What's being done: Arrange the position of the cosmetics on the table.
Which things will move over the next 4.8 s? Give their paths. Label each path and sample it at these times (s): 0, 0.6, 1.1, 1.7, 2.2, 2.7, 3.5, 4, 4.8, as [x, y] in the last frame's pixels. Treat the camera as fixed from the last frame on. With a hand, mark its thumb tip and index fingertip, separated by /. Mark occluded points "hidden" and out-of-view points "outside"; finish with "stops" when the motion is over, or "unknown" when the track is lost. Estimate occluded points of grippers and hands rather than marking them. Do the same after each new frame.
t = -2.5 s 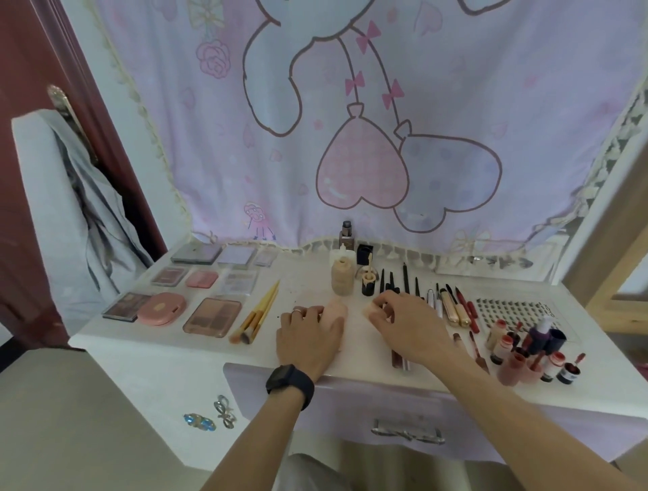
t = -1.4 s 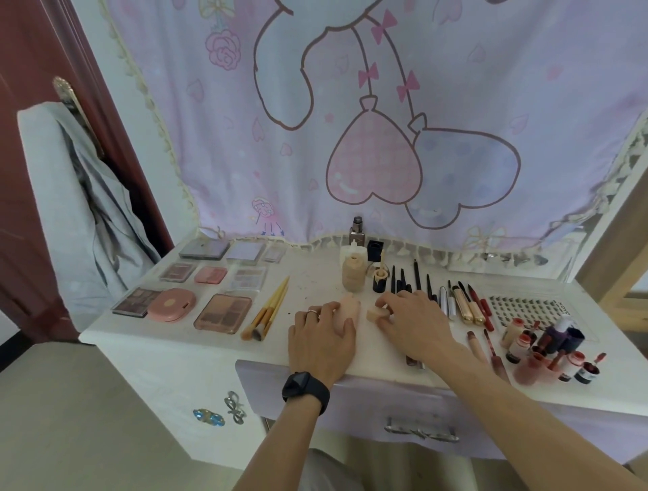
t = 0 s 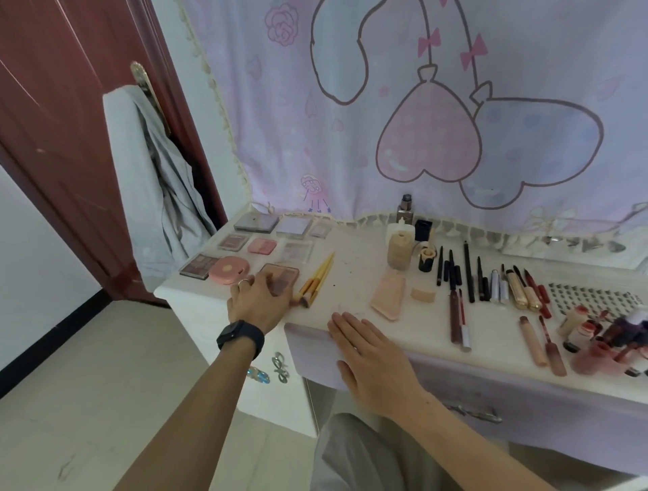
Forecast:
rose-gold contour palette: [279, 277] [287, 274] [467, 319] [508, 350] [509, 326] [512, 338] [477, 319] [437, 315] [373, 238]
left hand: [291, 283]/[269, 277] [302, 284]/[267, 262] [483, 349]/[441, 277] [496, 327]/[479, 304] [501, 319]/[467, 302] [495, 321]/[478, 302] [425, 302]/[436, 289] [427, 351]/[413, 280] [386, 263]/[356, 256]
right hand: [341, 361]/[336, 323] [340, 332]/[332, 315] [483, 325]/[474, 316] [519, 357]/[508, 341] [509, 353]/[506, 332] [508, 340]/[500, 316] [502, 299]/[500, 296] [455, 291]/[447, 281] [453, 349]/[477, 314]

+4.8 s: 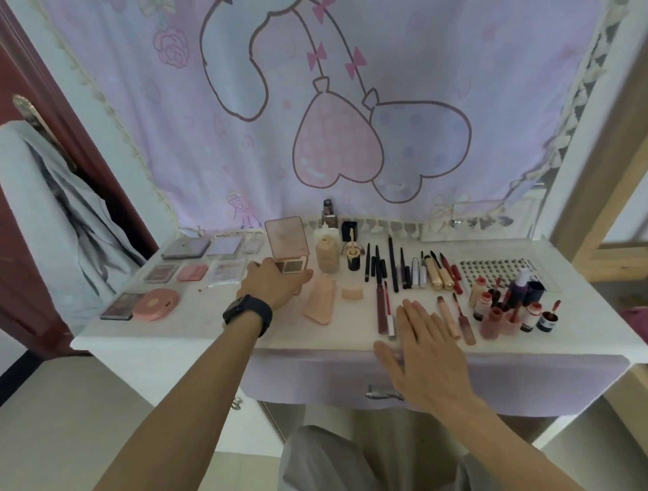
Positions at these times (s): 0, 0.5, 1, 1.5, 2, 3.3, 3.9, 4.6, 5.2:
white nine-shade eyeshadow palette: [227, 273] [227, 273] [227, 273] [227, 273] [218, 272] [361, 311] [383, 321] [380, 316] [368, 306]
left hand: [311, 269]/[285, 267] [312, 258]/[279, 252] [302, 277]/[278, 266] [306, 264]/[279, 255] [266, 253]/[254, 244] [359, 327]/[346, 287] [380, 330]/[363, 290] [382, 311]/[384, 306] [353, 286]/[372, 297]
right hand: [378, 340]/[399, 302] [379, 343]/[402, 312] [380, 342]/[403, 314] [380, 343]/[403, 313] [381, 343]/[403, 314] [415, 312]/[406, 309] [401, 324]/[394, 323] [404, 316]/[388, 314] [391, 308]/[382, 299]

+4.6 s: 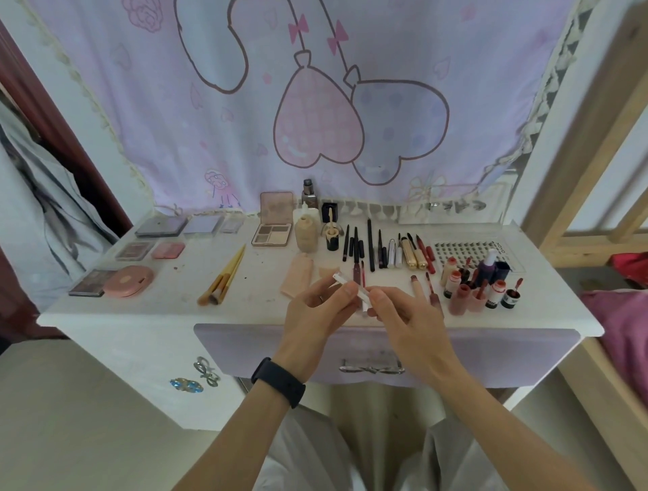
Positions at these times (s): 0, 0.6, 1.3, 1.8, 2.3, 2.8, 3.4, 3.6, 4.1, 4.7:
white nine-shade eyeshadow palette: [352, 289] [341, 280] [333, 296] [310, 275] [263, 270] [262, 277] [259, 272] [259, 273] [257, 274] [252, 280]
left hand: [355, 285]/[358, 281] [327, 260]/[348, 273] [351, 303]/[330, 268] [326, 299]/[295, 253] [279, 277]/[255, 275] [277, 287]/[254, 283] [272, 290]/[241, 266] [272, 287]/[241, 266] [263, 278]/[240, 259] [150, 290]/[128, 278]
right hand: [375, 288]/[361, 288] [364, 282]/[355, 274] [362, 248]/[356, 255] [368, 260]/[361, 255] [354, 332]/[379, 295] [355, 335]/[379, 301] [355, 336]/[382, 300] [355, 336]/[381, 301] [354, 338]/[378, 298] [276, 346]/[274, 313]

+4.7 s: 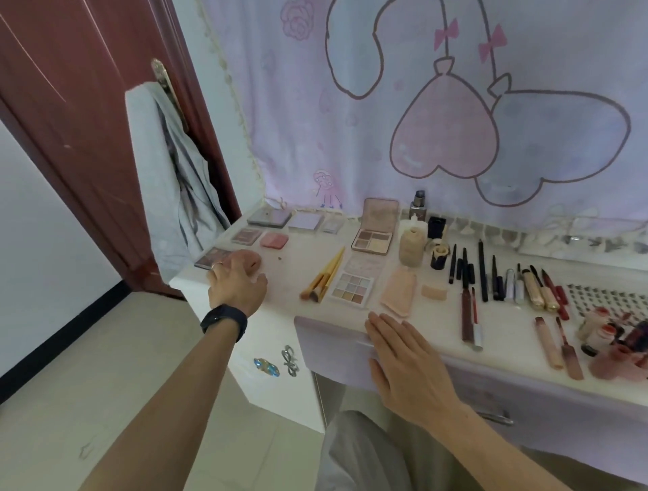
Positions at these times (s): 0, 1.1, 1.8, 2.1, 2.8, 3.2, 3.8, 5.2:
round pink powder compact: [243, 262] [343, 264] [459, 309] [465, 307] [475, 319] [463, 316] [450, 306] [427, 282]
left hand: [261, 276]/[244, 261] [351, 267]/[342, 253] [458, 302]/[456, 287] [473, 307]/[461, 278] [492, 344]/[471, 279] [473, 338]/[456, 281] [468, 328]/[454, 273] [409, 248]/[411, 247]
right hand: [373, 358]/[373, 324] [392, 311]/[383, 304] [469, 316]/[454, 317] [477, 306]/[457, 317] [475, 308]/[461, 308] [463, 301]/[450, 307] [460, 291]/[439, 289] [461, 290]/[447, 272]

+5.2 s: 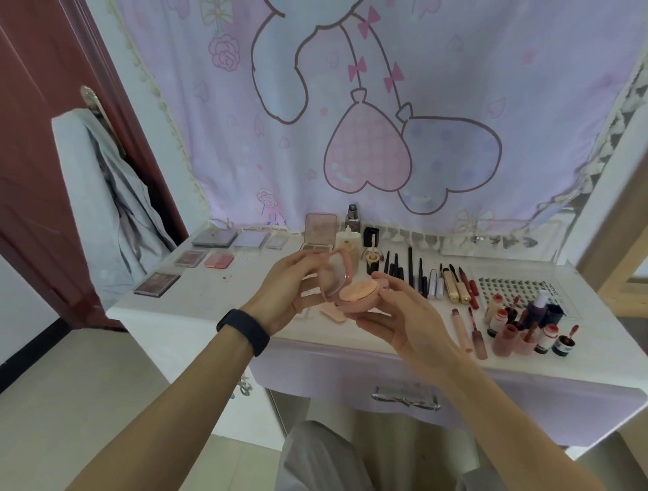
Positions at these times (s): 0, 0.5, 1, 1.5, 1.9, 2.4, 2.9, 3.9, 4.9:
round pink powder compact: [349, 286] [311, 298] [240, 289] [239, 269] [237, 275] [235, 284] stops
small clear square compact: [276, 242] [276, 242] [276, 242] [276, 242] [276, 242] [276, 242] [276, 242] [287, 228] [396, 280]
left hand: [329, 257]/[335, 256] [316, 300]/[316, 290] [243, 300]/[248, 296] [236, 275]/[233, 272] [236, 281]/[233, 286] [232, 287]/[220, 282] [272, 240]/[266, 228] [283, 222]/[277, 217] [388, 272]/[392, 269]
right hand: [379, 291]/[368, 276] [330, 327]/[335, 297] [330, 344]/[335, 316] [327, 343]/[354, 313] [330, 345]/[357, 313] [330, 344]/[358, 314] [328, 344]/[355, 317] [326, 347]/[351, 318] [405, 287]/[405, 275]

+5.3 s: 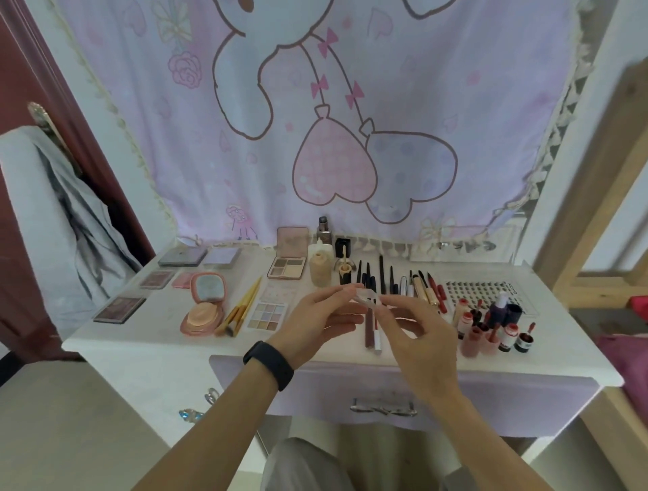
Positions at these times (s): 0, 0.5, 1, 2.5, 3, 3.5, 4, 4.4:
small clear square compact: [367, 298] [357, 301] [342, 315] [238, 245] [245, 250] [251, 255] [257, 259] [257, 259]
left hand: [356, 287]/[367, 287] [349, 287]/[361, 295] [331, 301]/[339, 296] [243, 244]/[229, 238] [266, 261]/[251, 252] [268, 258]/[251, 252] [202, 244]/[200, 242] [203, 275]/[195, 280]
right hand: [379, 308]/[381, 296] [368, 307]/[361, 296] [363, 293]/[359, 294] [298, 351]/[329, 316] [306, 354]/[330, 329] [306, 354]/[334, 330] stops

